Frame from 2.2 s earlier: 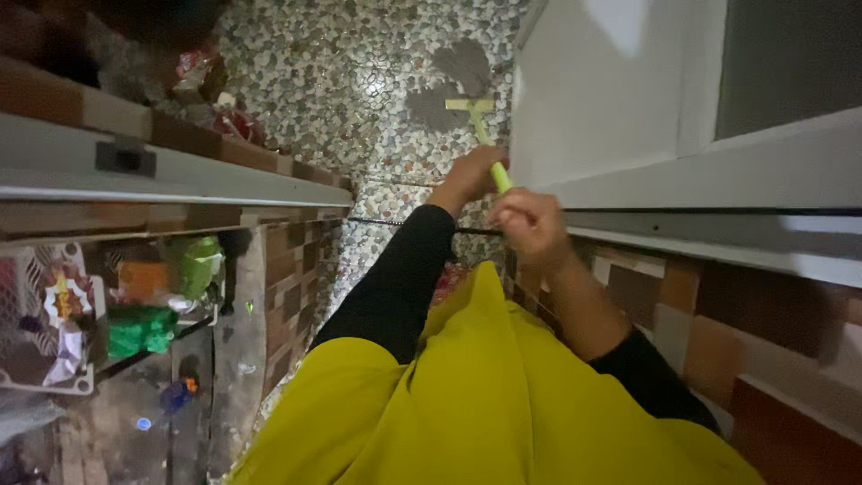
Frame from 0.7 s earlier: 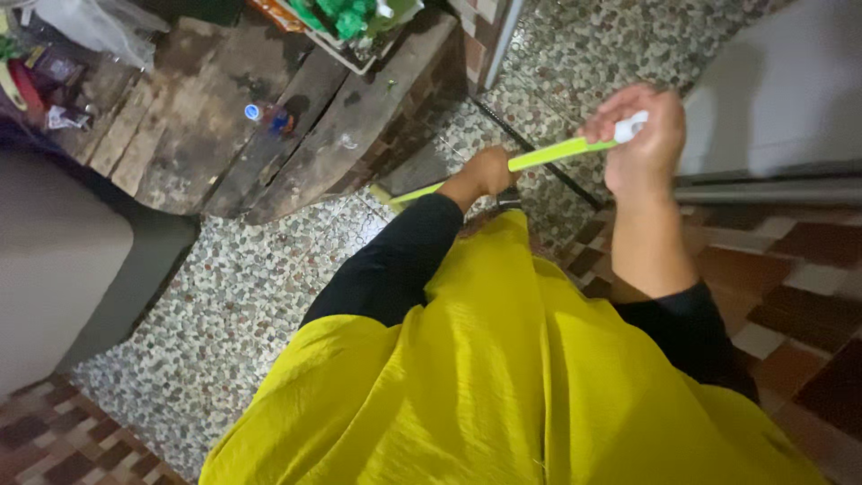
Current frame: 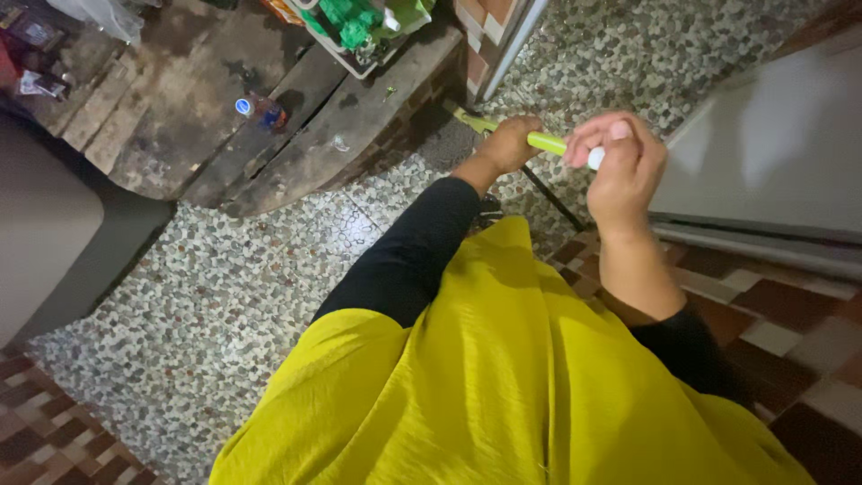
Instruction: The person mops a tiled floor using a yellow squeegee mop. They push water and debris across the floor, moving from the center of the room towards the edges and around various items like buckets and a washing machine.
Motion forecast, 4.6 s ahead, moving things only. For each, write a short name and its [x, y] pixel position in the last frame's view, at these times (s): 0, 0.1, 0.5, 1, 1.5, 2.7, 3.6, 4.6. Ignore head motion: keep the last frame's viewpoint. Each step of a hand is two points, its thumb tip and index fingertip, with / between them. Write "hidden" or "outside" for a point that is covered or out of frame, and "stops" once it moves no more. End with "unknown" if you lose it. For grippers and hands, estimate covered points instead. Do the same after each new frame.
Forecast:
yellow-handled mop with gray strings: [483, 127] [486, 123] [487, 115] [480, 151] [465, 177] [501, 145] [491, 172] [481, 170]
left hand: [542, 147]/[538, 137] [547, 144]/[546, 128] [556, 114]/[553, 107] [553, 133]/[552, 127] [542, 156]/[541, 147] [558, 108]/[553, 103] [540, 118]/[535, 118] [533, 128]/[523, 123]
right hand: [623, 122]/[583, 142] [639, 111]/[597, 128] [652, 29]/[614, 52] [685, 30]/[651, 78] [678, 82]/[633, 127] outside/[675, 28] [651, 32]/[646, 55] [662, 28]/[641, 61]

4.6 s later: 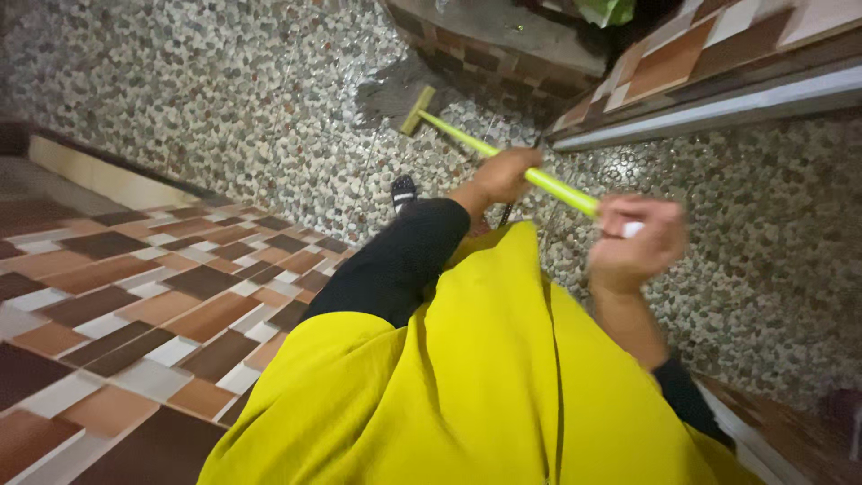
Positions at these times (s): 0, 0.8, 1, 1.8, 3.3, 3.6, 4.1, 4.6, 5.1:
yellow-handled mop with gray strings: [470, 141] [360, 92] [341, 88] [279, 112] [261, 57] [265, 64] [262, 45] [250, 33] outside
left hand: [536, 180]/[536, 169] [434, 131]/[423, 123] [430, 121]/[412, 124] [402, 129]/[393, 133] [362, 87]/[353, 95] [368, 103]/[361, 111] [358, 92]/[346, 90] [353, 74]/[346, 77] [339, 31]/[334, 35]
right hand: [663, 211]/[628, 215] [439, 158]/[436, 180] [388, 145]/[406, 168] [281, 131]/[315, 165] [268, 93]/[295, 121] [266, 117]/[295, 147] [269, 113]/[287, 131] [242, 74]/[272, 98] outside/[241, 20]

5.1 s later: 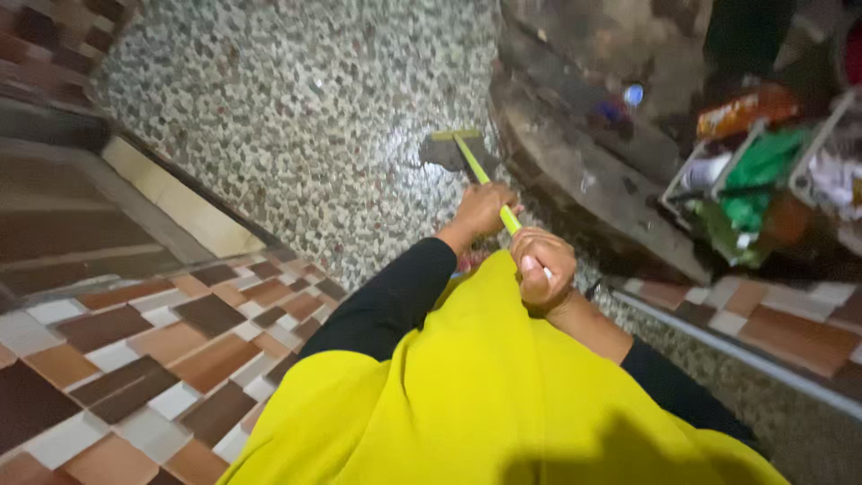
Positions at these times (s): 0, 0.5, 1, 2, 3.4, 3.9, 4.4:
yellow-handled mop with gray strings: [475, 167] [484, 119] [491, 65] [475, 42] outside outside outside
left hand: [520, 208]/[509, 204] [519, 178]/[506, 174] [528, 138]/[522, 122] [513, 116]/[503, 110] [495, 84]/[485, 79] [508, 52]/[504, 54] [477, 47]/[471, 40]
right hand: [526, 249]/[527, 263] [520, 205]/[527, 215] [546, 130]/[545, 145] [503, 106]/[506, 118] [469, 40]/[474, 66] outside outside/[498, 4]

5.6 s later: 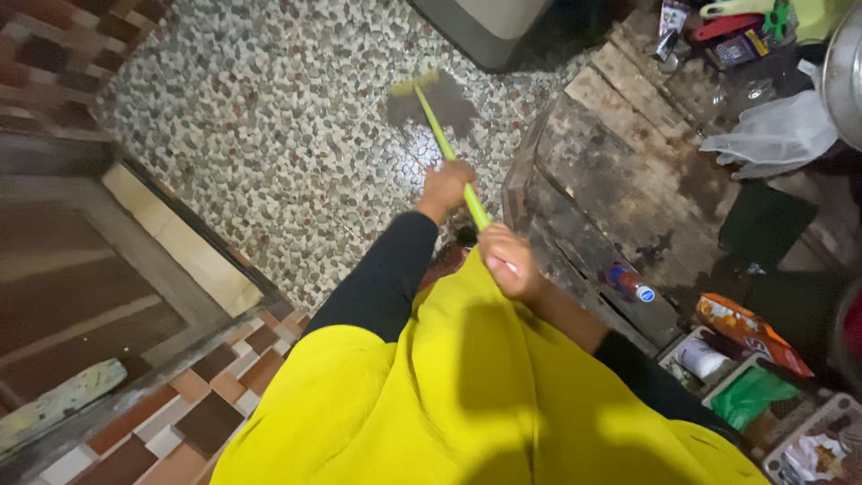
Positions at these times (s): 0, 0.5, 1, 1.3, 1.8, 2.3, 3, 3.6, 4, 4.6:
yellow-handled mop with gray strings: [442, 140] [446, 150] [434, 150] [417, 139] [434, 157] [453, 170] [446, 152] [448, 107] [431, 70] [403, 8]
left hand: [478, 193]/[471, 182] [496, 207]/[488, 202] [497, 195]/[483, 192] [468, 182]/[466, 178] [501, 195]/[486, 197] [518, 214]/[500, 213] [501, 204]/[490, 200] [493, 167]/[491, 165] [470, 145]/[475, 138] [448, 80]/[451, 80]
right hand: [489, 260]/[496, 266] [535, 263]/[536, 274] [533, 242]/[514, 239] [516, 224]/[493, 220] [550, 240]/[522, 237] [568, 260]/[546, 265] [541, 267]/[528, 268] [523, 222]/[510, 223] [493, 178]/[484, 181] [463, 95]/[457, 112]

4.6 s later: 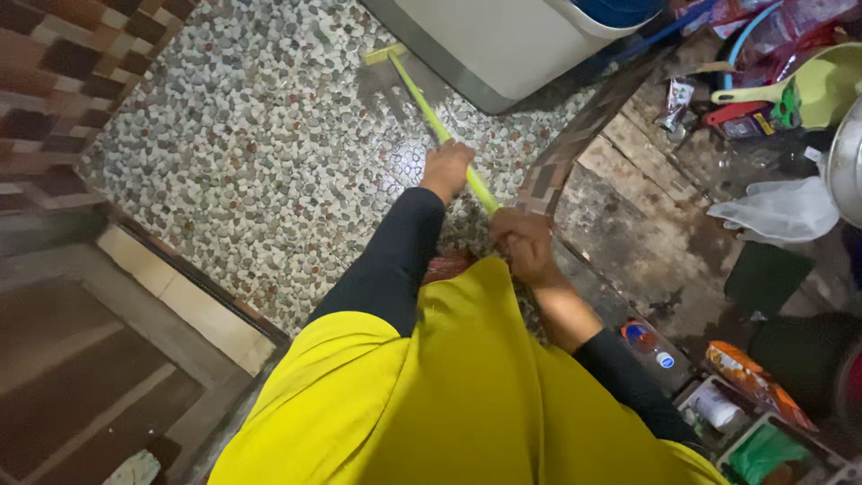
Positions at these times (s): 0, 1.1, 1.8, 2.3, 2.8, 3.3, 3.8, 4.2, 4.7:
yellow-handled mop with gray strings: [431, 119] [390, 133] [400, 153] [386, 110] [364, 55] [364, 32] [367, 14] outside outside
left hand: [468, 165]/[470, 164] [445, 185]/[445, 179] [463, 206]/[459, 193] [445, 160]/[440, 154] [432, 103]/[423, 106] [416, 94]/[414, 89] [434, 78]/[430, 67] [418, 42]/[409, 47] [383, 24]/[380, 20]
right hand: [510, 234]/[499, 240] [479, 247]/[470, 258] [509, 272]/[493, 270] [483, 195]/[468, 202] [462, 111]/[453, 132] [449, 111]/[441, 122] [462, 70]/[456, 86] [448, 31]/[434, 47] outside/[383, 7]

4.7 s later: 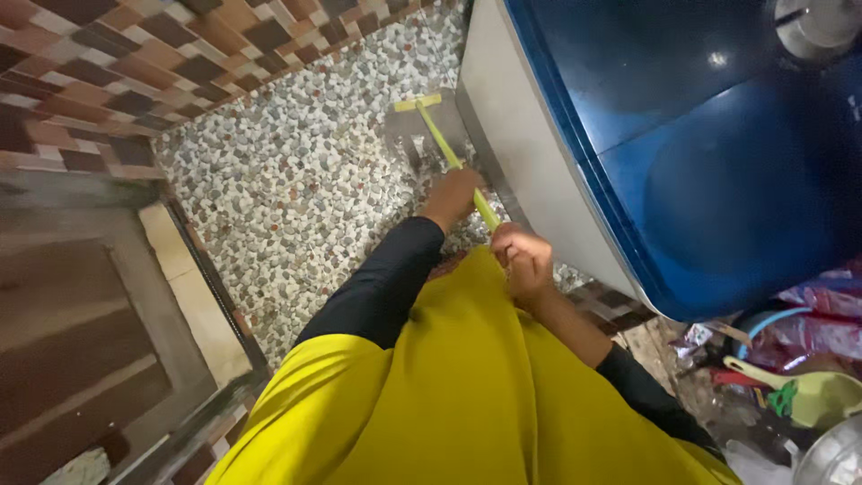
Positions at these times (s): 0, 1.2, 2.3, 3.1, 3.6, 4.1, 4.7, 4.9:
yellow-handled mop with gray strings: [446, 150] [416, 111] [381, 105] [392, 111] [408, 92] [410, 37] [394, 66] [386, 65]
left hand: [480, 197]/[479, 192] [460, 164]/[457, 162] [428, 141]/[428, 146] [453, 169]/[446, 162] [460, 165]/[448, 156] [461, 102]/[462, 97] [431, 116]/[435, 112] [442, 118]/[437, 111]
right hand: [509, 247]/[497, 258] [478, 203]/[461, 209] [440, 179]/[428, 188] [437, 200]/[435, 215] [457, 199]/[454, 202] [466, 102]/[456, 116] [445, 148]/[435, 147] [456, 122]/[446, 138]

